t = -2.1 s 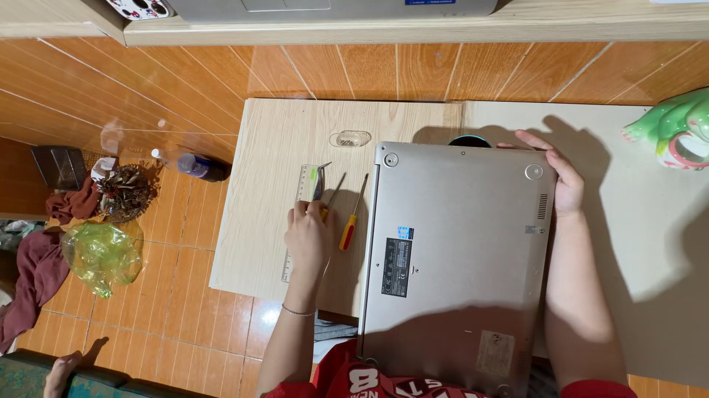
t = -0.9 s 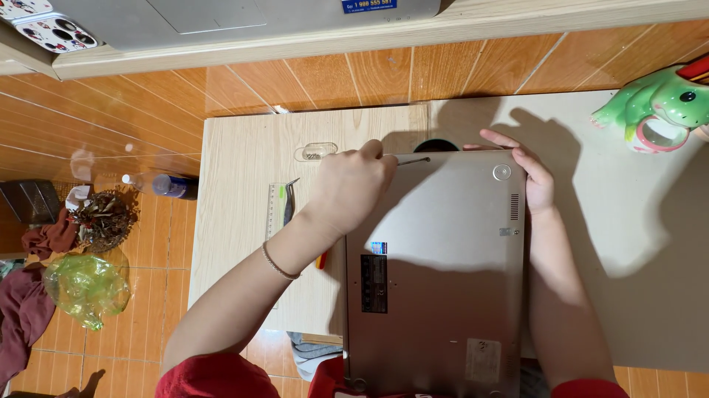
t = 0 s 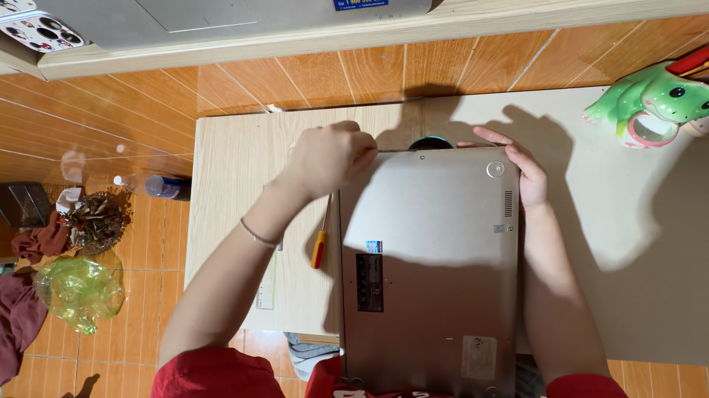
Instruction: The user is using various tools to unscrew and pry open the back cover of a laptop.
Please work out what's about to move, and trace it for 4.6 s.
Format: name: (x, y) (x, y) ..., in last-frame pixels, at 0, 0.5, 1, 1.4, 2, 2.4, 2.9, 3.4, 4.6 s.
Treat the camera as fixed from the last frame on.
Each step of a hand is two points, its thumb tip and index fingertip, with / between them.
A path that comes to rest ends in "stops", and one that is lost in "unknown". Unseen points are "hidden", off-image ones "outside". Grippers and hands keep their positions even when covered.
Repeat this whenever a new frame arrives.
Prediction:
yellow and black screwdriver: (370, 153) (266, 240) (258, 253) (350, 194) (360, 170) (349, 169) (340, 175) (361, 170) (347, 172)
left hand: (374, 150)/(366, 156) (296, 235)/(290, 226) (308, 218)/(304, 208) (371, 188)/(370, 177) (367, 184)/(378, 168) (371, 177)/(372, 167) (362, 183)/(366, 172) (365, 182)/(377, 169) (368, 177)/(368, 167)
right hand: (510, 147)/(476, 132) (511, 143)/(476, 128) (512, 146)/(481, 131) (465, 168)/(460, 148) (432, 183)/(424, 159) (430, 185)/(423, 157) (429, 187)/(426, 156) (430, 188)/(427, 159) (425, 190)/(421, 157)

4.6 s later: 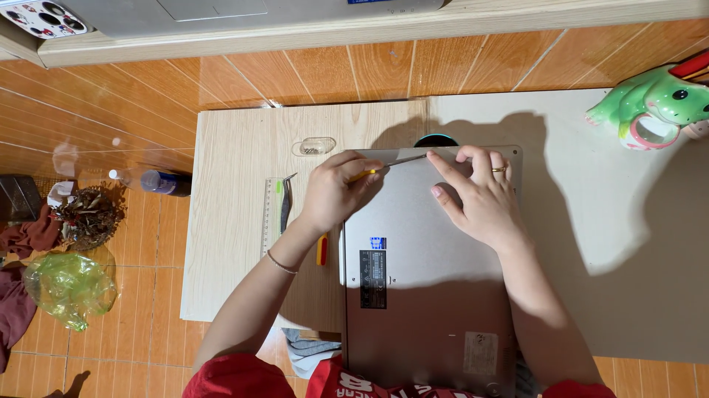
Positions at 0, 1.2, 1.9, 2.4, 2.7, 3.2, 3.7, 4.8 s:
yellow and black screwdriver: (379, 169) (295, 216) (304, 201) stops
curved metal tweezers: (286, 206) (286, 206) (262, 202) (349, 177) (381, 155) (386, 153) (392, 146) (378, 134)
left hand: (379, 176)/(378, 167) (304, 235)/(300, 218) (277, 199)/(267, 196) (363, 177)/(375, 175) (390, 153)/(394, 158) (403, 156)/(397, 154) (410, 152)/(403, 153) (392, 139)/(391, 141)
right hand: (434, 191)/(431, 158) (432, 191)/(424, 161) (434, 190)/(427, 159) (436, 194)/(429, 159) (450, 184)/(422, 159) (461, 181)/(425, 157) (456, 184)/(425, 159) (424, 162)/(423, 156)

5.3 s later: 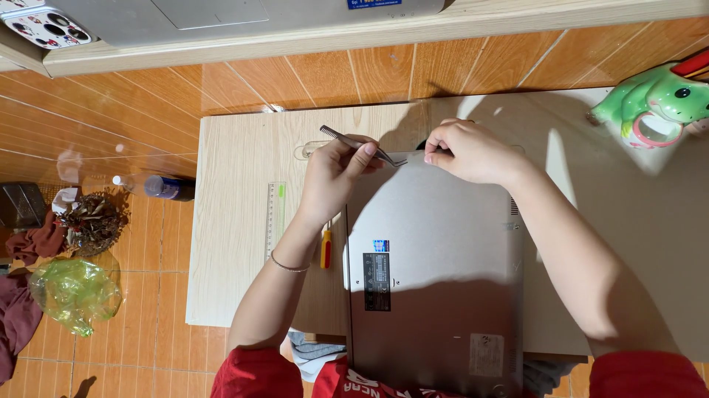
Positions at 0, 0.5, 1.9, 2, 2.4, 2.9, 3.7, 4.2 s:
curved metal tweezers: (361, 146) (384, 156) (386, 186) (390, 191) (392, 195) (389, 198) (277, 152) (286, 194)
tiny screw: hidden hidden (454, 169) (455, 181) (449, 202) (442, 205) hidden hidden
left hand: (371, 148)/(375, 148) (396, 158)/(395, 155) (379, 184)/(397, 181) (383, 187)/(401, 188) (385, 191)/(402, 194) (381, 194)/(397, 196) (283, 150)/(283, 151) (280, 213)/(290, 194)
right hand: (429, 162)/(434, 155) (428, 158)/(436, 155) (459, 172)/(458, 173) (463, 186)/(456, 183) (452, 206)/(452, 204) (445, 211)/(448, 207) (559, 136)/(535, 136) (528, 142)/(510, 137)

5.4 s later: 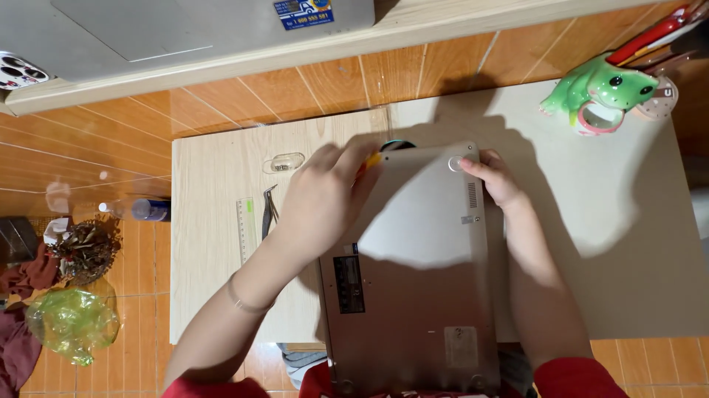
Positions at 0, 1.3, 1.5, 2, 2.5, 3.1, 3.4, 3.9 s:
silver laptop (upside down): (408, 269) (398, 226) (422, 248) (411, 237) (415, 232) (410, 228) stops
yellow and red screwdriver: (367, 165) (306, 257) (344, 307) (356, 302) (376, 313) (349, 303) (322, 258) (221, 176)
left hand: (377, 169)/(374, 149) (323, 266)/(329, 264) (363, 315)/(374, 313) (370, 311)/(382, 311) (373, 321)/(372, 310) (366, 303)/(373, 292) (324, 275)/(318, 249) (218, 191)/(233, 173)
right hand: (466, 163)/(456, 167) (503, 190)/(508, 170) (452, 152)/(456, 139) (414, 155)/(417, 146) (416, 158)/(422, 128) (368, 200)/(361, 181) (349, 215)/(353, 181) (350, 215)/(339, 193)

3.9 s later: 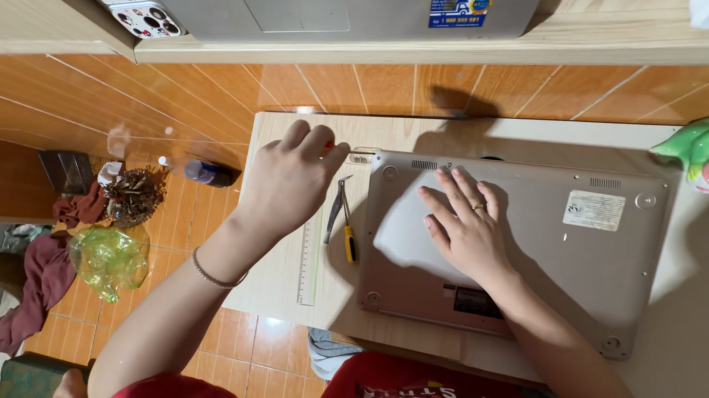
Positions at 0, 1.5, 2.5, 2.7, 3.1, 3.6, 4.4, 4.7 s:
yellow and red screwdriver: (335, 148) (343, 147) (338, 155) (332, 153) hidden hidden (370, 149) (373, 152)
left hand: (321, 162)/(340, 148) (331, 156)/(341, 143) (319, 165)/(334, 153) (316, 159)/(328, 148) (357, 163)/(354, 159) (370, 149)/(393, 135) (364, 141)/(380, 132) (374, 142)/(371, 140)

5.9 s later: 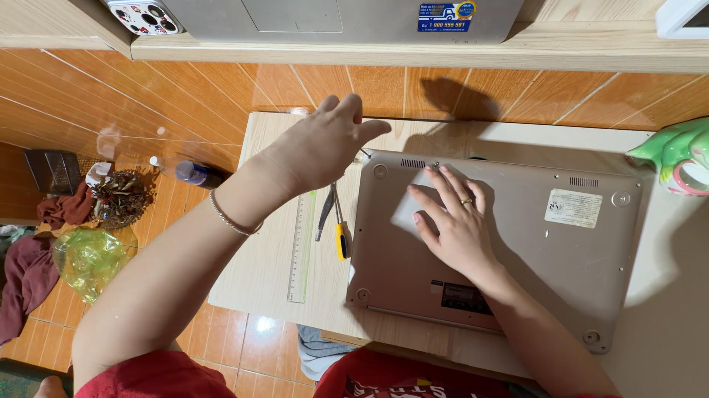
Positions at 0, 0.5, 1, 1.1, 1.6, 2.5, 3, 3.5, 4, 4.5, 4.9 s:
yellow and red screwdriver: (361, 149) (359, 146) (359, 149) (361, 151) (354, 147) (356, 145) (357, 150) (353, 146) (345, 140) (323, 138) (291, 154)
left hand: (356, 143)/(371, 128) (361, 135)/(360, 129) (361, 137)/(340, 142) (362, 143)/(353, 135) (348, 137)/(356, 128) (358, 130)/(352, 127) (360, 136)/(339, 137) (350, 142)/(355, 134) (348, 132)/(328, 131) (323, 129)/(312, 133) (288, 148)/(283, 149)

